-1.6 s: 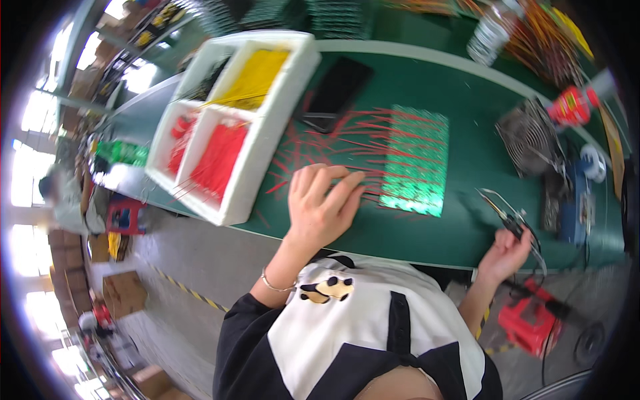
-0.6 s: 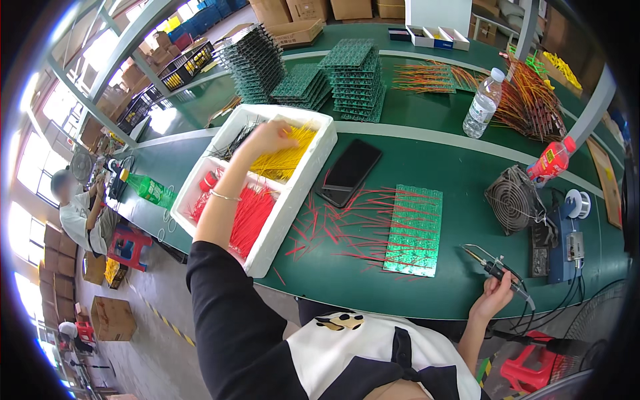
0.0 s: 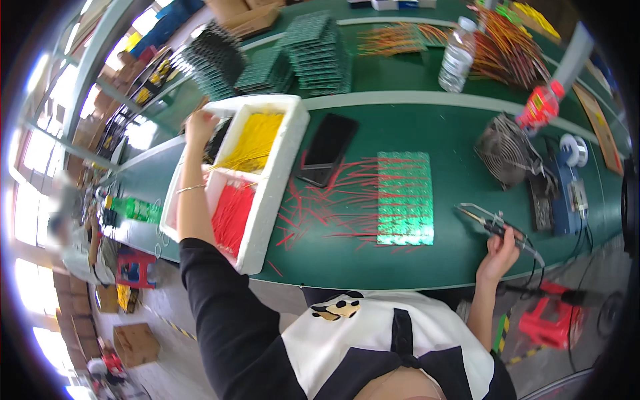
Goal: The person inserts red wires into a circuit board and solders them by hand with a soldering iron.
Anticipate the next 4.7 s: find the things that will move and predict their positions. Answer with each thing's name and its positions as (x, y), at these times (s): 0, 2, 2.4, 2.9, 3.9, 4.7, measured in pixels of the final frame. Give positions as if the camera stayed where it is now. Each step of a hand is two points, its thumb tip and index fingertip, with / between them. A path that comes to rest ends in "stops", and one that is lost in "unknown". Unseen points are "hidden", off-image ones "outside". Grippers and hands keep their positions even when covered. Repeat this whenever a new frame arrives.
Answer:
soldering iron with solder feed tube: (497, 229) (497, 225) (497, 224) (499, 228) (473, 152) (463, 164)
bunch of black wires: (215, 140) (214, 135) (174, 117) (186, 88) (375, 147) (364, 175)
left hand: (218, 118)/(213, 117) (214, 124)/(210, 122) (180, 105)/(184, 105) (196, 84)/(195, 99) (383, 155)/(381, 156) (368, 188)/(365, 189)
right hand: (512, 229)/(504, 227) (512, 227)/(505, 225) (511, 226)/(504, 225) (510, 228)/(504, 228) (471, 148)/(464, 146) (474, 162)/(461, 157)

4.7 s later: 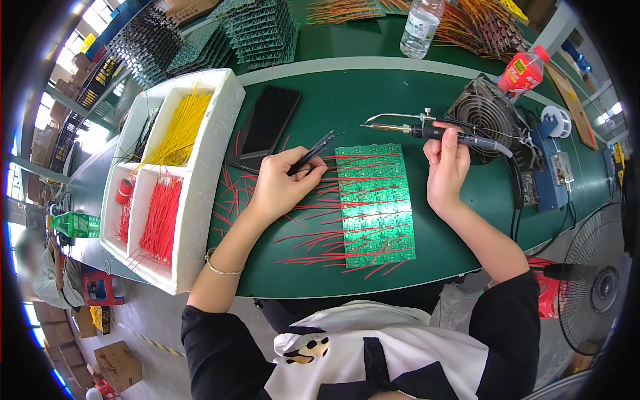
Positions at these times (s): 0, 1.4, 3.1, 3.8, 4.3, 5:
soldering iron with solder feed tube: (437, 133) (418, 150) (416, 150) (416, 149) (418, 148) (437, 146)
bunch of black wires: (311, 154) (300, 158) (299, 159) (300, 155) (287, 144) (266, 126)
right hand: (450, 129)/(434, 125) (438, 136)/(428, 141) (436, 136)/(425, 143) (434, 133)/(427, 142) (437, 132)/(427, 141) (456, 134)/(445, 141)

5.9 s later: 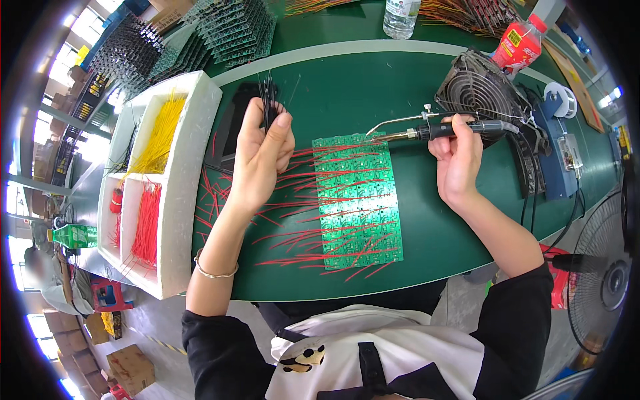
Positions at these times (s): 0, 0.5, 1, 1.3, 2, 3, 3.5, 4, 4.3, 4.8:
soldering iron with solder feed tube: (440, 130) (439, 129) (426, 136) (425, 138) hidden (425, 136) stops
bunch of black wires: (268, 105) (290, 138) (293, 147) (297, 153) (299, 153) (304, 160) stops
left hand: (287, 116)/(288, 118) (304, 147)/(303, 148) (306, 161)/(307, 158) (307, 164)/(305, 163) (309, 163)/(300, 165) (307, 163)/(307, 158) (300, 167)/(308, 156) (300, 168)/(308, 158) unknown
right hand: (458, 116)/(450, 127) (457, 115)/(450, 127) (445, 120)/(440, 132) (442, 126)/(436, 128) unknown

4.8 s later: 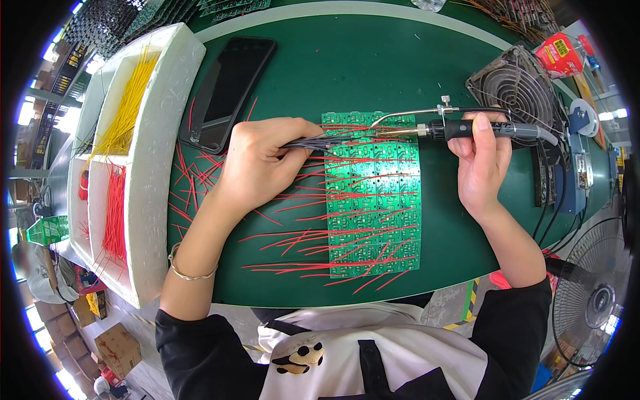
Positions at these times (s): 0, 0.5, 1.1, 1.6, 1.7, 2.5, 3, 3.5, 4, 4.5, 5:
soldering iron with solder feed tube: (456, 129) (457, 130) (466, 129) (477, 122) (471, 122) (478, 129) (472, 132) (470, 138) (473, 142) stops
bunch of black wires: (310, 142) (311, 142) (311, 140) (231, 72) (238, 68) (267, 103) (315, 137) (320, 147) (320, 154) stops
left hand: (313, 141)/(314, 134) (303, 145)/(314, 133) (316, 139)/(314, 133) (246, 87)/(239, 83) (248, 87)/(243, 84) (299, 120)/(297, 117) (324, 140)/(328, 133) (330, 147)/(335, 136) (327, 156)/(334, 139) (332, 150)/(337, 139) (335, 150)/(337, 139)
right hand: (481, 115)/(470, 123) (479, 120)/(470, 121) (490, 117)/(478, 122) (497, 111)/(486, 126) (495, 110)/(485, 122) (498, 118)/(489, 124) (492, 123)/(486, 127) (491, 128)/(485, 133) (496, 133)/(487, 134) stops

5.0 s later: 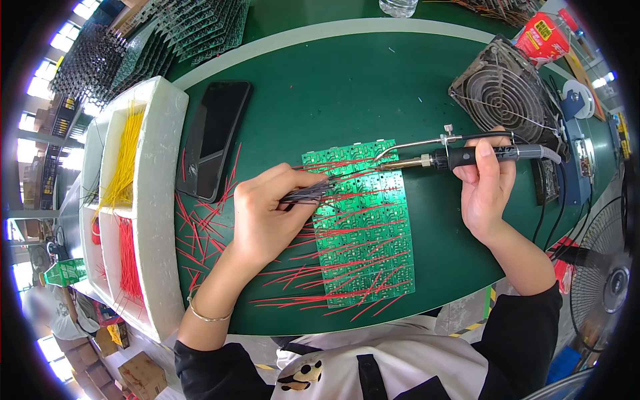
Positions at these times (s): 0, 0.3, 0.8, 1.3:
soldering iron with solder feed tube: (460, 157) (460, 157) (468, 153) (488, 134)
bunch of black wires: (307, 193) (308, 193) (307, 192) (240, 149)
left hand: (319, 187)/(320, 176) (321, 186)/(321, 177) (316, 185)/(317, 176) (255, 155)/(241, 148)
right hand: (483, 143)/(476, 149) (482, 143)/(476, 149) (492, 136)/(480, 142) (510, 124)/(502, 123)

